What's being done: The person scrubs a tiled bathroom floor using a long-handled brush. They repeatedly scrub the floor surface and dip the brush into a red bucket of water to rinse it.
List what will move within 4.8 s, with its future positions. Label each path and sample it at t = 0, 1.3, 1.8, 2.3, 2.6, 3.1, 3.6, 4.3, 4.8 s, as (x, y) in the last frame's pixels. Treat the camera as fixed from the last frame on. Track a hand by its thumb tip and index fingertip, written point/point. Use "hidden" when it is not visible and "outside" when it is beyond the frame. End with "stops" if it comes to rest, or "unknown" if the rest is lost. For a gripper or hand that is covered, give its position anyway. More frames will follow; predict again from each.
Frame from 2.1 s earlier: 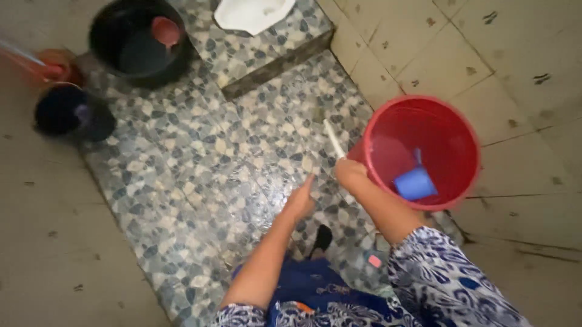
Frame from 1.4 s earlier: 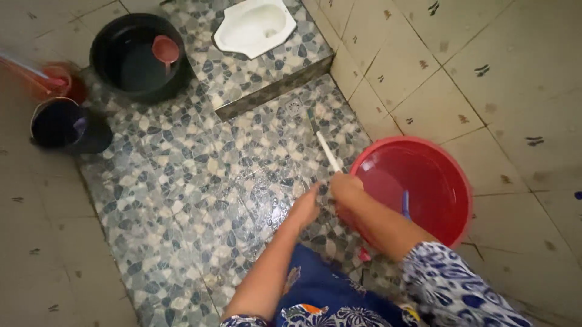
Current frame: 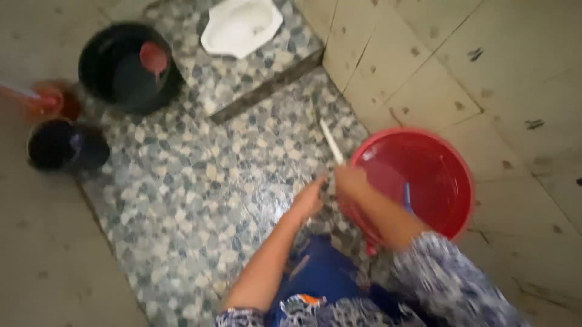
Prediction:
long-handled scrub brush with white handle and green head: (330, 140) (335, 147) (340, 154) (350, 159) (349, 139) (360, 147) (352, 140) (364, 141) (356, 130)
left hand: (323, 201)/(329, 179) (318, 198)/(327, 171) (319, 199)/(328, 172) (326, 195)/(334, 171) (329, 195)/(336, 167) (355, 195)/(361, 172) (373, 197)/(381, 174) (361, 190)/(367, 167) (357, 190)/(362, 168)
right hand: (342, 186)/(343, 180) (346, 185)/(349, 186) (355, 191)/(358, 190) (366, 196)/(368, 192) (370, 183)/(372, 184) (386, 175)/(390, 179) (377, 178)/(381, 177) (385, 168)/(394, 172) (373, 157)/(378, 161)

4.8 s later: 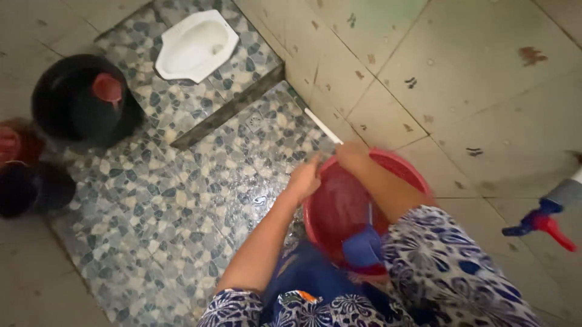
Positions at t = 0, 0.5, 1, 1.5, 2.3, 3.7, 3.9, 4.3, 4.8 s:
long-handled scrub brush with white handle and green head: (319, 123) (319, 121) (315, 131) (308, 136) (331, 150) (323, 133) (326, 156) (293, 171) (278, 189)
left hand: (316, 178)/(320, 157) (317, 176)/(321, 150) (330, 173)/(329, 145) (331, 170)/(326, 147) (323, 173)/(323, 147) (310, 179)/(306, 157) (310, 187)/(307, 165) (302, 202)/(302, 187) (290, 214)/(286, 212)
right hand: (337, 147)/(343, 151) (339, 152)/(342, 151) (334, 171)/(336, 163) (330, 170)/(331, 164) (355, 175)/(356, 175) (341, 156)/(349, 162) (346, 181)/(350, 189) (307, 195)/(299, 190) (276, 217)/(276, 204)

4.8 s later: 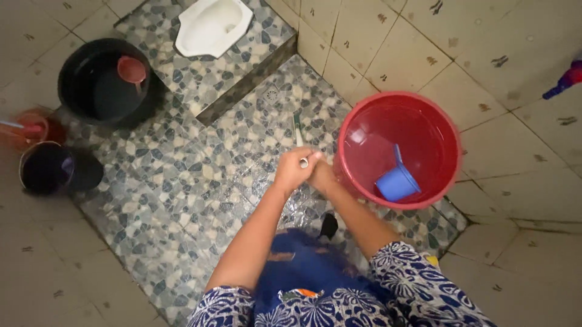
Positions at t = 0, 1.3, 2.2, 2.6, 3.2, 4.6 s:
long-handled scrub brush with white handle and green head: (299, 139) (313, 101) (330, 120) (327, 128) (323, 137) (341, 127)
left hand: (318, 156)/(312, 156) (334, 120)/(327, 126) (338, 132)/(336, 135) (333, 144)/(331, 150) (338, 159)/(335, 162) (340, 144)/(335, 149)
right hand: (298, 170)/(296, 157) (298, 123)/(300, 126) (315, 143)/(316, 145) (310, 154)/(312, 154) (312, 158)/(314, 160) (322, 148)/(323, 153)

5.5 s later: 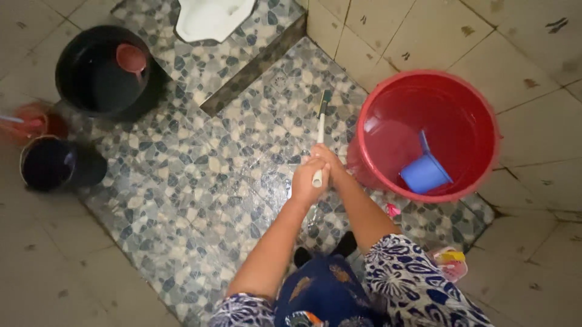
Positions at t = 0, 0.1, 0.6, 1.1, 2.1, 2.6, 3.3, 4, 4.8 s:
long-handled scrub brush with white handle and green head: (321, 132) (316, 129) (326, 144) (356, 161) (342, 156) (345, 155) (345, 158) (353, 168) (339, 141)
left hand: (328, 164)/(326, 165) (325, 169)/(322, 171) (341, 183)/(334, 167) (366, 213)/(355, 183) (340, 229)/(341, 203) (332, 225)/(337, 201) (325, 224)/(336, 203) (325, 221)/(335, 200) (321, 222)/(330, 198)
right hand: (308, 152)/(309, 153) (302, 161)/(304, 164) (332, 164)/(329, 157) (374, 191)/(377, 191) (357, 191)/(359, 186) (353, 204)/(356, 197) (353, 192)/(356, 190) (360, 212)/(365, 209) (347, 184)/(351, 178)

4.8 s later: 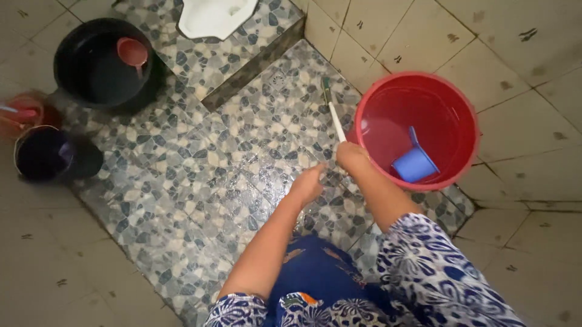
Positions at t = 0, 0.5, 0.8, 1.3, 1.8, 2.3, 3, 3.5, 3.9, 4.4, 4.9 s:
long-handled scrub brush with white handle and green head: (335, 117) (335, 117) (337, 150) (341, 157) (346, 155) (334, 178) (313, 172) (315, 160) (333, 183) (319, 177) (317, 165)
left hand: (317, 185)/(325, 164) (315, 181)/(323, 160) (316, 183)/(326, 164) (315, 190)/(327, 170) (321, 200)/(330, 179) (341, 203)/(337, 191) (329, 216)/(326, 215) (328, 191)/(316, 167) (326, 197)/(323, 174) (318, 210)/(314, 185) (315, 210)/(314, 189)
right hand: (341, 157)/(344, 153) (341, 159)/(344, 155) (342, 192)/(349, 186) (341, 203)/(343, 196) (348, 192)/(350, 191) (349, 191)/(342, 184) (311, 191)/(309, 187) (317, 183)/(315, 180) (355, 212)/(358, 213) (345, 210)/(351, 210) (341, 199)/(342, 195)

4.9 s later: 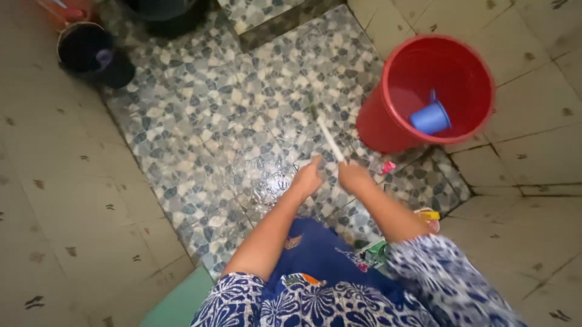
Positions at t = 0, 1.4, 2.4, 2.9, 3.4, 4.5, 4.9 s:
long-handled scrub brush with white handle and green head: (327, 136) (279, 143) (262, 161) (277, 150) (277, 143) (218, 129) (201, 123)
left hand: (319, 177)/(321, 157) (287, 181)/(284, 164) (273, 177)/(280, 177) (306, 170)/(312, 168) (292, 171)/(288, 162) (243, 184)/(239, 171) (246, 185)/(242, 171)
right hand: (344, 173)/(345, 170) (307, 172)/(307, 168) (274, 187)/(269, 187) (305, 176)/(309, 168) (305, 161)/(315, 164) (248, 154)/(256, 152) (233, 147)/(237, 144)

